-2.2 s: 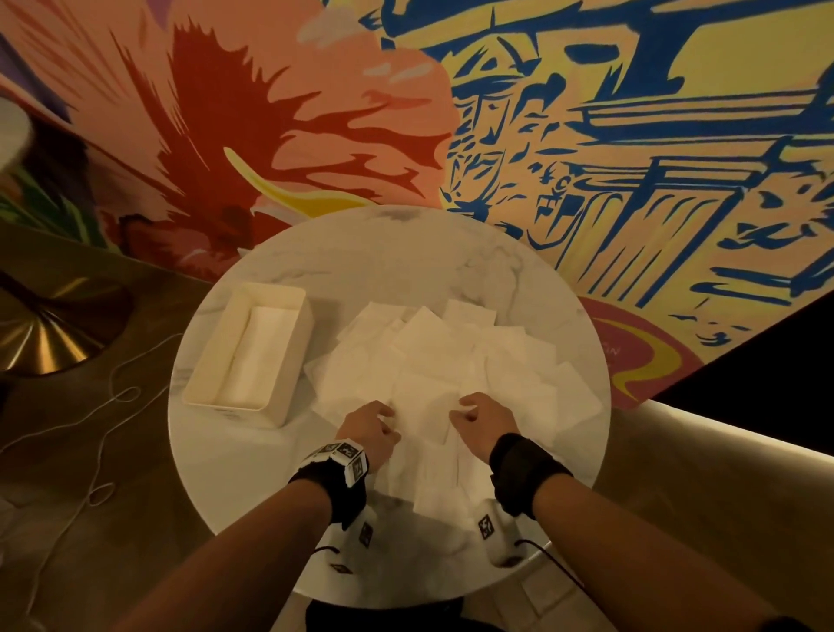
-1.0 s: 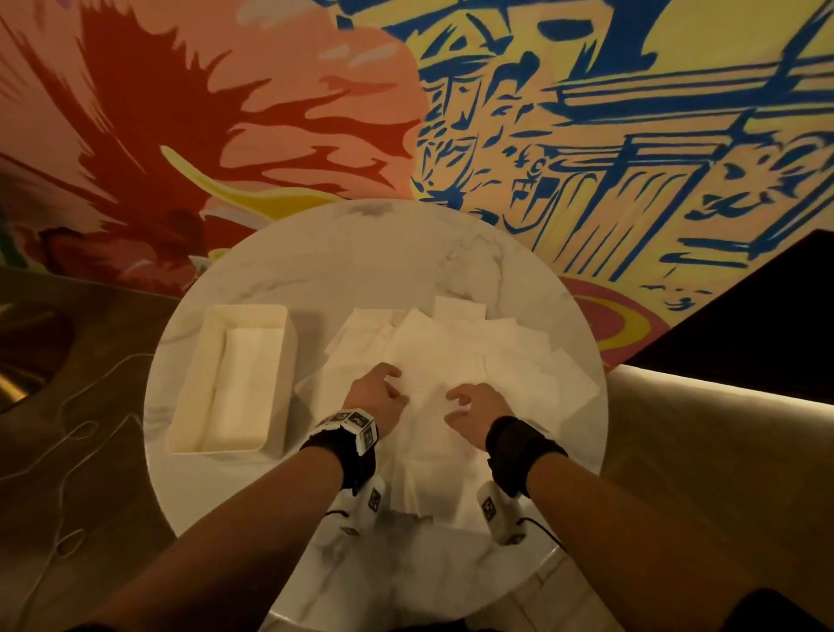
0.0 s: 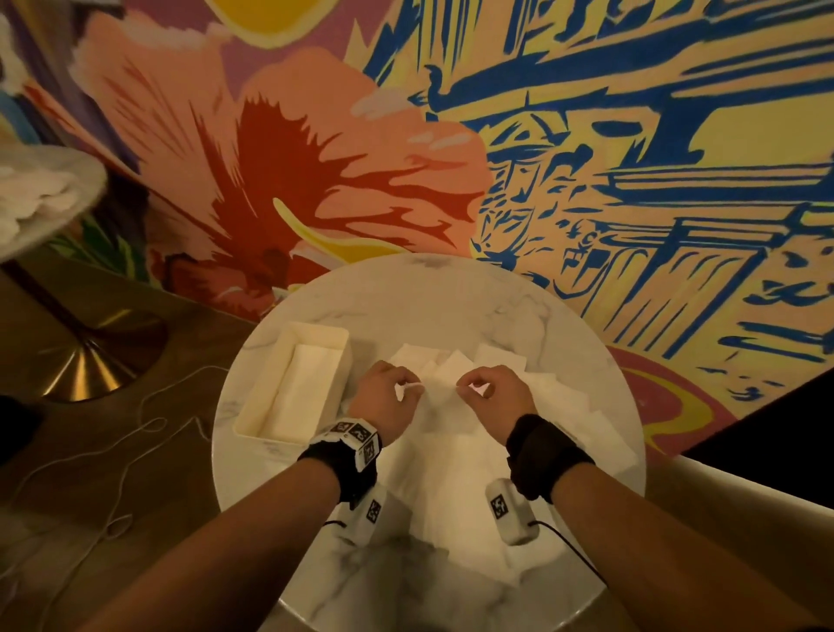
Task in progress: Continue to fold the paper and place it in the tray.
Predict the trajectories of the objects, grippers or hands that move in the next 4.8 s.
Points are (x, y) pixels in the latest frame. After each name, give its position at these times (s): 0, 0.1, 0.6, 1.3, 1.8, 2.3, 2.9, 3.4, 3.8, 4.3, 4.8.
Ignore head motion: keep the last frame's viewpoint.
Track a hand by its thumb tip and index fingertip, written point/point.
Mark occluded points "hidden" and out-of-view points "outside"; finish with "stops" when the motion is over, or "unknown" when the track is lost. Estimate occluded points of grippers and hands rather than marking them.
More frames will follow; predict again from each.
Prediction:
white paper napkin: (442, 404) (442, 409) (442, 400) (390, 365) (325, 365) (287, 410) (288, 415) stops
left hand: (422, 384)/(419, 386) (437, 393)/(428, 388) (425, 372)/(419, 369) (375, 374)/(370, 370) (293, 380)/(290, 376) (240, 411)/(245, 400) (238, 412)/(244, 402) (238, 413)/(244, 401) (277, 383)/(274, 369) (422, 443)/(418, 437) (440, 468)/(430, 448)
right hand: (460, 388)/(458, 388) (455, 389)/(453, 389) (467, 369)/(465, 372) (419, 379)/(424, 370) (346, 339)/(347, 339) (303, 395)/(307, 396) (307, 396)/(306, 398) (307, 402)/(310, 390) (369, 341)/(370, 341) (512, 435)/(512, 442) (482, 459)/(486, 457)

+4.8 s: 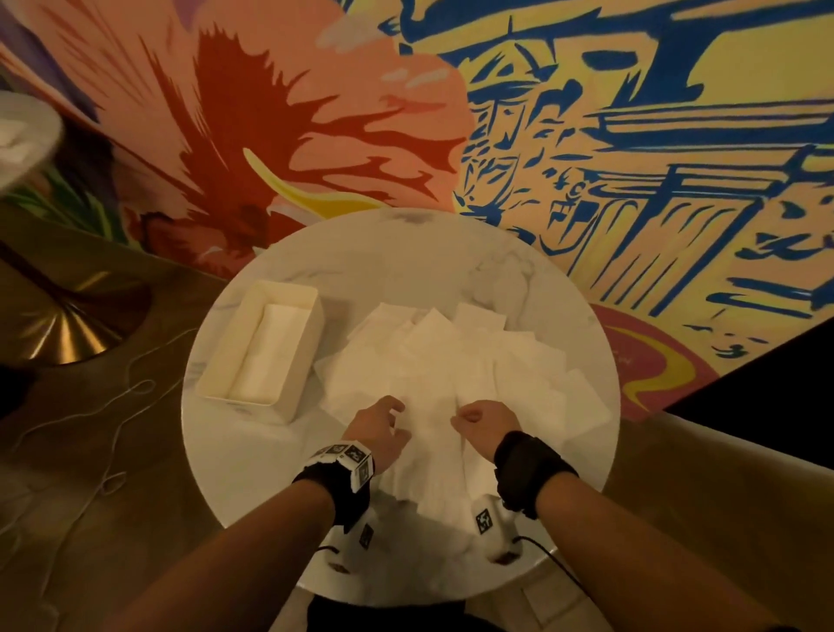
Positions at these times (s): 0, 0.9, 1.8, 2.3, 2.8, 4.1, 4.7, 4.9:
white paper napkin: (427, 414) (396, 372) (345, 347) (290, 320) (275, 318) (280, 327) stops
left hand: (409, 427)/(401, 407) (371, 345)/(377, 349) (319, 310)/(318, 297) (260, 324)/(251, 322) (213, 353)/(215, 335) (296, 330)/(303, 319) (440, 426)/(439, 417) (447, 433)/(450, 421)
right hand: (452, 418)/(458, 416) (421, 350)/(418, 352) (365, 315)/(359, 316) (308, 289)/(305, 290) (285, 291)/(282, 294) (394, 286)/(397, 291) (502, 409)/(509, 406) (500, 424)/(509, 419)

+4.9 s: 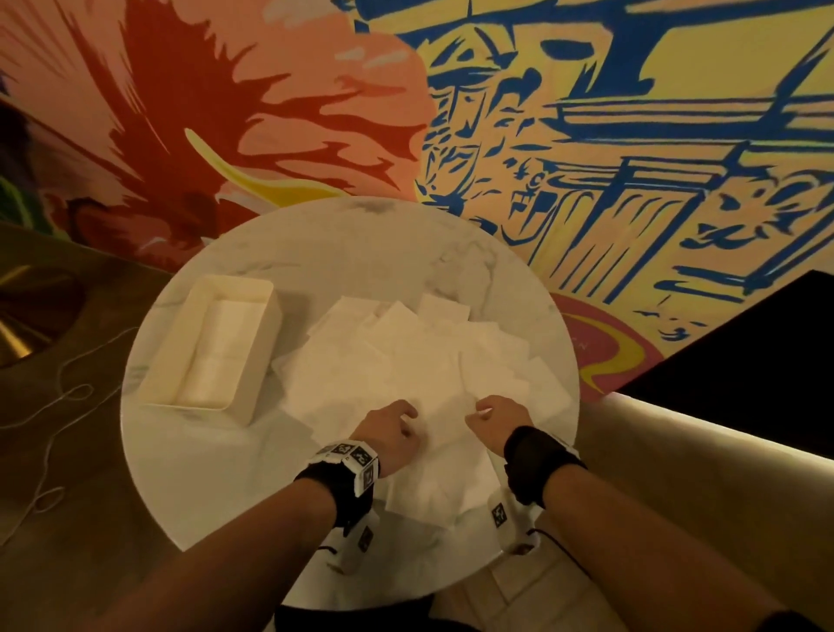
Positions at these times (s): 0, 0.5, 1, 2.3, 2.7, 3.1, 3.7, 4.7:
white paper napkin: (438, 414) (448, 405) (411, 384) (320, 318) (301, 324) (224, 330) (203, 373) hidden
left hand: (415, 429)/(417, 416) (423, 394)/(427, 375) (388, 363)/(389, 361) (307, 325)/(307, 321) (275, 333)/(273, 326) (189, 334)/(190, 322) (143, 373)/(147, 361) (231, 340)/(237, 323)
right hand: (467, 416)/(476, 410) (468, 396)/(481, 378) (428, 364)/(430, 356) (328, 328)/(345, 302) (317, 320)/(329, 301) (260, 297)/(261, 299) (226, 351)/(233, 351) (343, 298)/(345, 304)

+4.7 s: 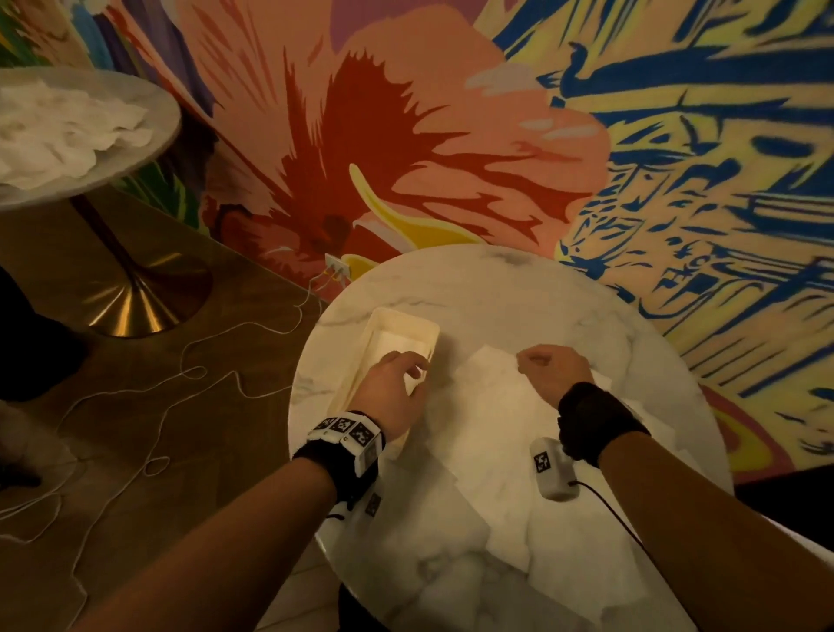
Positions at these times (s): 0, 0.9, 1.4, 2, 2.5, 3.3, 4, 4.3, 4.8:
white paper napkin: hidden (572, 482) (571, 469) (550, 435) (528, 416) (412, 336) (394, 360) stops
left hand: (423, 382)/(428, 366) (558, 476)/(553, 456) (553, 434)/(562, 435) (557, 415)/(546, 403) (520, 378)/(513, 373) (357, 370)/(355, 356) (343, 391)/(343, 377) (343, 390)/(343, 378) (399, 373)/(400, 354)
right hand: (518, 358)/(516, 363) (604, 503)/(601, 499) (600, 461)/(599, 454) (570, 416)/(570, 418) (562, 387)/(561, 389) (445, 318)/(443, 317) (409, 334)/(410, 336) (414, 337)/(412, 324) (506, 335)/(504, 338)

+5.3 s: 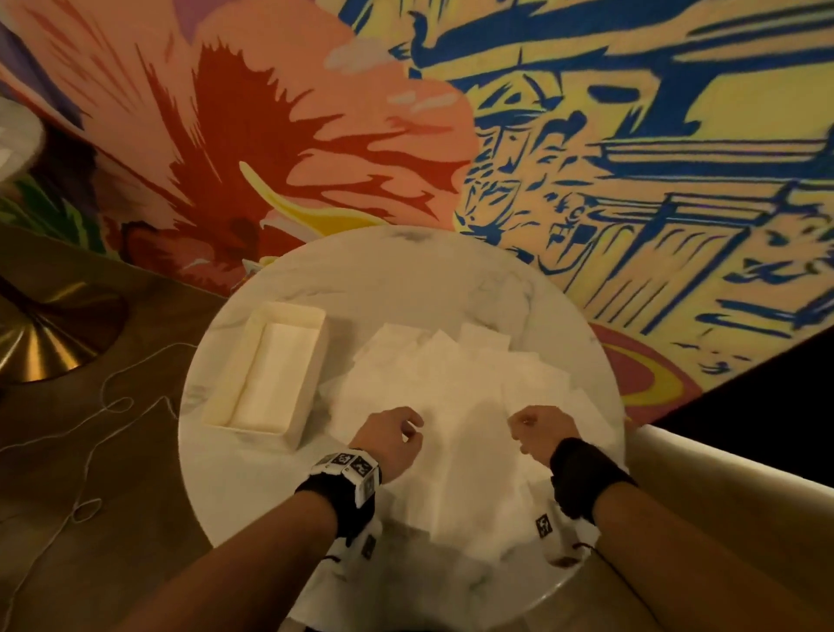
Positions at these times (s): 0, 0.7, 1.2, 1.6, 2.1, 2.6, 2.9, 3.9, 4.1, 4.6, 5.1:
white paper napkin: (467, 443) (487, 445) (463, 418) (436, 406) (420, 403) (418, 374) (417, 368) (326, 361) (288, 348) (263, 392) (265, 402)
left hand: (419, 431)/(422, 423) (463, 449)/(462, 427) (443, 406)/(442, 373) (409, 380)/(414, 381) (414, 369)/(415, 372) (406, 375)/(399, 360) (399, 368)/(389, 354) (313, 367)/(312, 354) (260, 366)/(257, 364) (214, 397)/(217, 386) (214, 398)/(218, 386)
right hand: (509, 423)/(509, 432) (514, 450)/(514, 443) (478, 394)/(487, 372) (459, 387)/(458, 387) (435, 373)/(434, 376) (428, 355)/(448, 330) (421, 352)/(429, 343) (352, 332)/(348, 329) (323, 323)/(323, 322) (288, 368)/(293, 370) (290, 385)/(294, 384)

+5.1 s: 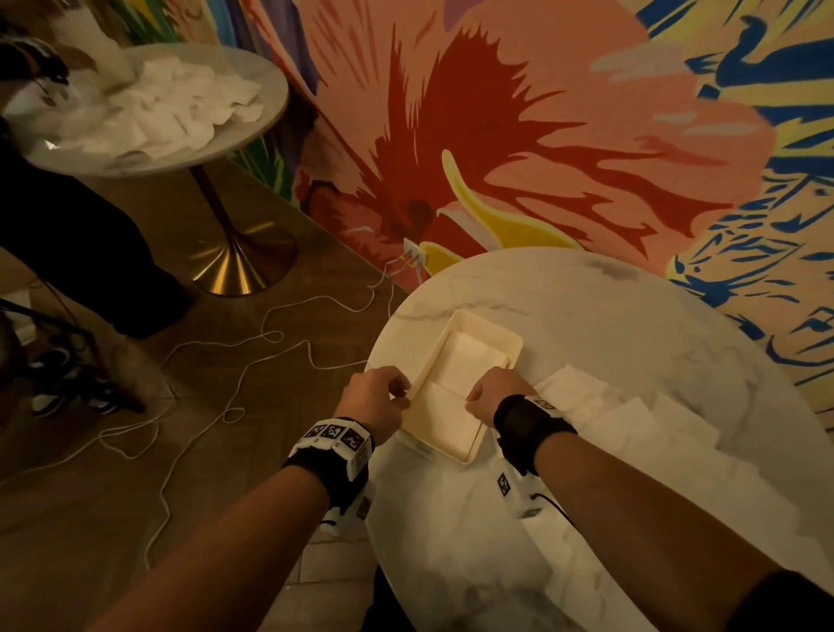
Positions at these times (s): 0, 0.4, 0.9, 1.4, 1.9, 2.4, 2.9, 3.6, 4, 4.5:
white paper napkin: hidden hidden hidden (653, 547) (662, 539) (639, 530) (636, 506) (627, 476) (617, 494) (644, 460)
left hand: (404, 398)/(409, 387) (404, 398)/(408, 386) (516, 409)/(525, 392) (635, 549)/(627, 514) (640, 542)/(645, 531) (618, 522)/(614, 509) (624, 478)/(631, 469) (617, 447)/(617, 450) (631, 450)/(628, 451) (634, 459)/(624, 455)
right hand: (468, 406)/(470, 404) (475, 395)/(472, 377) (647, 433)/(641, 439) (692, 575)/(686, 565) (694, 576)/(697, 557) (677, 567)/(678, 556) (672, 517)/(676, 494) (662, 471)/(662, 471) (654, 469)/(656, 469) (665, 459)/(695, 420)

